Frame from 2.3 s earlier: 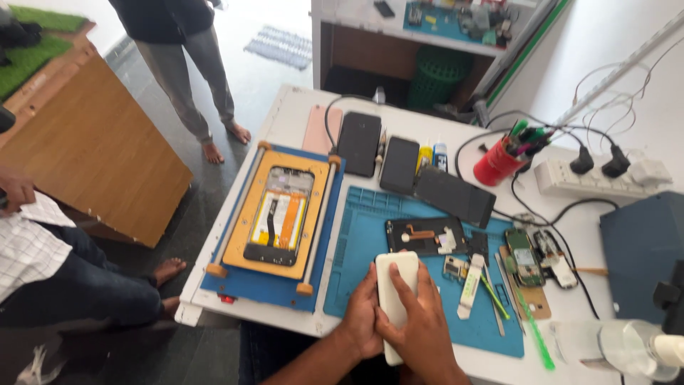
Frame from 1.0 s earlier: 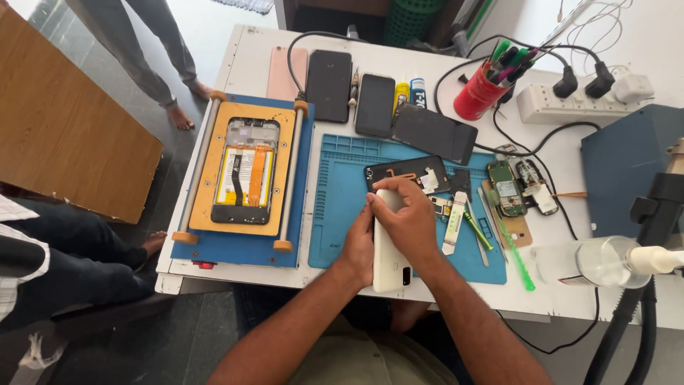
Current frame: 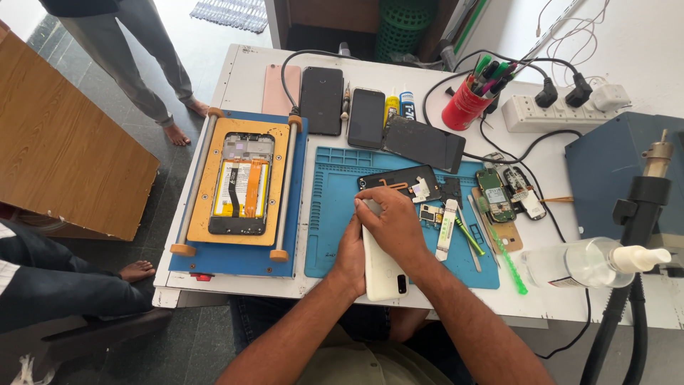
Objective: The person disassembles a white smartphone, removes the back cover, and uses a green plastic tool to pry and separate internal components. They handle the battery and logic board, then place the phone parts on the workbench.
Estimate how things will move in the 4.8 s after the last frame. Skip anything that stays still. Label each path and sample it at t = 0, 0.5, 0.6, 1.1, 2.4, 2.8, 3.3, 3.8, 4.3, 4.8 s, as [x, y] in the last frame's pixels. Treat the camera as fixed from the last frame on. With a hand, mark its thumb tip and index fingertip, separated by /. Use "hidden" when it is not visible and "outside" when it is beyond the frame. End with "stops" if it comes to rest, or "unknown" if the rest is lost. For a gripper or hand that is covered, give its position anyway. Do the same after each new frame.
smartphone body: [383, 255] [357, 335] [358, 342] [391, 282] [388, 274] stops
white phone back cover: [383, 255] [357, 335] [358, 342] [391, 282] [388, 274] stops
small white SIM tray: hidden [406, 237] [406, 237] [406, 237] [405, 243] [411, 238] [401, 200] [404, 208] stops
left hand: [359, 206]/[394, 207] [345, 256]/[391, 275] [352, 268]/[396, 288] [364, 298]/[355, 245] [369, 299]/[370, 243] [371, 302]/[370, 245] [374, 297]/[369, 238] [363, 297]/[351, 242] [372, 297]/[355, 239] [373, 300]/[362, 236]
right hand: [357, 204]/[359, 198] [395, 356]/[360, 290] [395, 362]/[361, 302] [418, 310]/[411, 254] [410, 249]/[414, 241] [414, 248]/[414, 239] [407, 217]/[407, 206] [408, 299]/[403, 243] [401, 302]/[407, 251] [410, 303]/[406, 246]

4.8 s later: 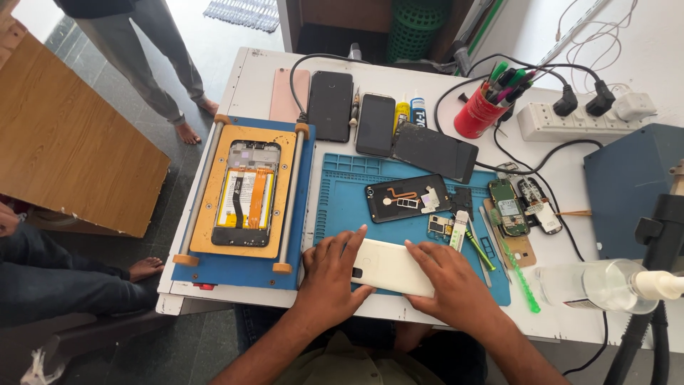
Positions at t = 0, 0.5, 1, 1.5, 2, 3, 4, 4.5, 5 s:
smartphone body: [391, 267] [392, 271] [394, 265] [394, 272] [399, 269] [391, 278] [386, 261] [376, 262] [370, 252]
white phone back cover: [391, 266] [392, 270] [394, 264] [394, 271] [399, 268] [391, 277] [387, 245] [377, 248] [370, 250]
left hand: [372, 293]/[362, 230] [369, 295]/[362, 234] [368, 294]/[360, 232] [373, 307]/[360, 237] [376, 308]/[355, 235] [370, 305]/[360, 258] [361, 247]/[345, 213] [357, 244]/[354, 216] [331, 242]/[382, 229]
right hand: [409, 297]/[406, 241] [400, 301]/[409, 250] [412, 294]/[409, 240] [400, 304]/[401, 241] [403, 301]/[408, 240] [392, 307]/[400, 254] [407, 270]/[404, 239] [389, 280]/[388, 241] [372, 289]/[383, 248]

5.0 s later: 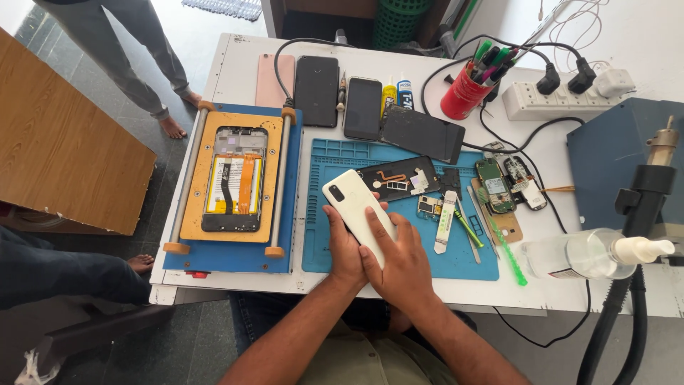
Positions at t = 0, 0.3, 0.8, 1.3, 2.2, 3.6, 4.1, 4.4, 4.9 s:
smartphone body: [359, 215] [358, 215] [359, 213] [358, 215] [373, 247] [368, 222] [390, 231] [405, 237] [374, 214]
white phone back cover: [359, 213] [358, 213] [359, 212] [358, 214] [381, 231] [376, 217] [372, 216] [400, 227] [376, 209]
flat metal pry tool: [445, 221] [445, 221] [445, 221] [445, 221] [444, 219] [382, 270] [338, 252] [318, 276] [412, 222]
left hand: [322, 208]/[370, 194] [321, 209]/[368, 192] [322, 209]/[368, 190] [324, 209]/[369, 191] [350, 210]/[389, 198] [401, 232]/[378, 204] [424, 254]/[414, 233] [417, 232]/[379, 209] [409, 230]/[374, 198]
right hand: [362, 248]/[371, 210] [360, 248]/[368, 211] [362, 246]/[372, 210] [364, 243]/[371, 210] [438, 230]/[453, 229] [377, 255]/[374, 233] [376, 241]/[367, 228] [373, 229]/[363, 221] [383, 221]/[392, 215]

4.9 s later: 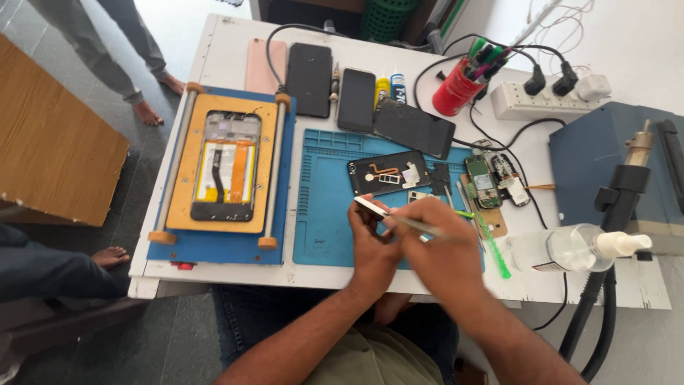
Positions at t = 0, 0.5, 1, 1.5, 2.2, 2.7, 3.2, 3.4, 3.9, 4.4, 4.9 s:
smartphone body: [374, 215] [370, 217] [368, 218] [364, 222] [353, 206] [355, 209] [350, 230] [349, 228] [349, 230] [356, 226] [356, 226]
white phone back cover: [376, 210] [370, 211] [370, 211] [370, 217] [354, 201] [360, 202] [356, 226] [355, 225] [361, 223] [380, 215] [396, 211]
flat metal pry tool: [419, 226] [405, 237] [407, 241] [395, 270] [325, 259] [384, 231] [413, 225] stops
left hand: [409, 231]/[373, 198] [403, 234]/[368, 200] [400, 232]/[366, 200] [405, 236]/[368, 205] [413, 256]/[372, 215] [370, 207]/[353, 181] [316, 203]/[355, 185] [310, 202]/[355, 184] [317, 197]/[361, 180] [316, 198]/[371, 188] [322, 198]/[373, 194]
right hand: [389, 224]/[397, 218] [381, 229]/[385, 219] [378, 226]/[387, 221] [380, 240]/[383, 231] [361, 230]/[357, 224] [376, 233]/[393, 213] [419, 247]/[427, 234] [406, 249]/[417, 229] [364, 272]/[390, 220] [395, 262]/[394, 225] [431, 246]/[408, 228]

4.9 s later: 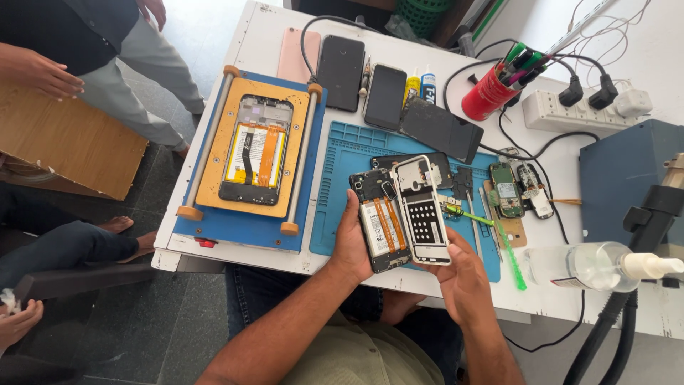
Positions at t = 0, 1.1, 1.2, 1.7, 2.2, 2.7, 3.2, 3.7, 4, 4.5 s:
smartphone body: [381, 220] [346, 236] [350, 241] [351, 246] [400, 217] [399, 197] [427, 156] [411, 219] [393, 245] [376, 301]
white phone back cover: [421, 210] [466, 207] [459, 200] [417, 176] [418, 183] stops
left hand: [350, 190]/[400, 191] [330, 206]/[360, 199] [331, 210]/[361, 201] [325, 215]/[366, 205] [360, 183]/[424, 173] [376, 166]/[423, 164] [391, 203]/[460, 215] [344, 305]/[357, 281] [385, 271]/[367, 215] [341, 279]/[347, 255]
right hand: [453, 247]/[431, 228] [484, 233]/[477, 216] [482, 223]/[477, 207] [445, 157]/[441, 147] [438, 215]/[395, 205] [472, 173]/[419, 172] [441, 179]/[423, 173] [422, 237]/[423, 218] [407, 264]/[405, 244] [435, 276]/[427, 254]

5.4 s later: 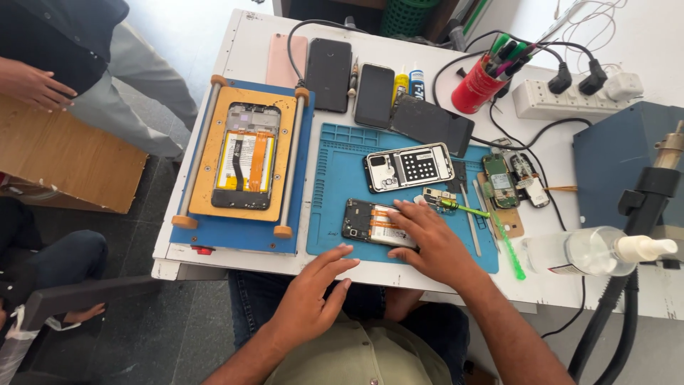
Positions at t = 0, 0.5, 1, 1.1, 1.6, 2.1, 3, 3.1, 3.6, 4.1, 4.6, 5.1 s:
green precision screwdriver: [465, 207] [456, 209] [473, 233] [470, 236] [460, 230] [462, 227] [442, 233] [441, 236] [446, 244] [462, 219] [387, 187] [359, 189]
left hand: [346, 284]/[354, 261] [369, 330]/[387, 323] outside [173, 382]/[182, 384] [58, 257]/[64, 247] [1, 258]/[0, 248] [11, 260]/[4, 262] [15, 258]/[11, 259] [32, 253]/[32, 241] [362, 257]/[348, 195] [355, 261]/[340, 214] [351, 252]/[339, 214]
right hand: [393, 250]/[393, 211] [456, 214]/[456, 203] [459, 227]/[463, 216] [456, 231]/[460, 220] [457, 234]/[462, 222] [460, 234]/[466, 222] [448, 241]/[455, 230] [446, 243]/[452, 232] [447, 249]/[450, 244] [457, 237]/[449, 228] [379, 210]/[412, 175] [368, 215]/[386, 185]

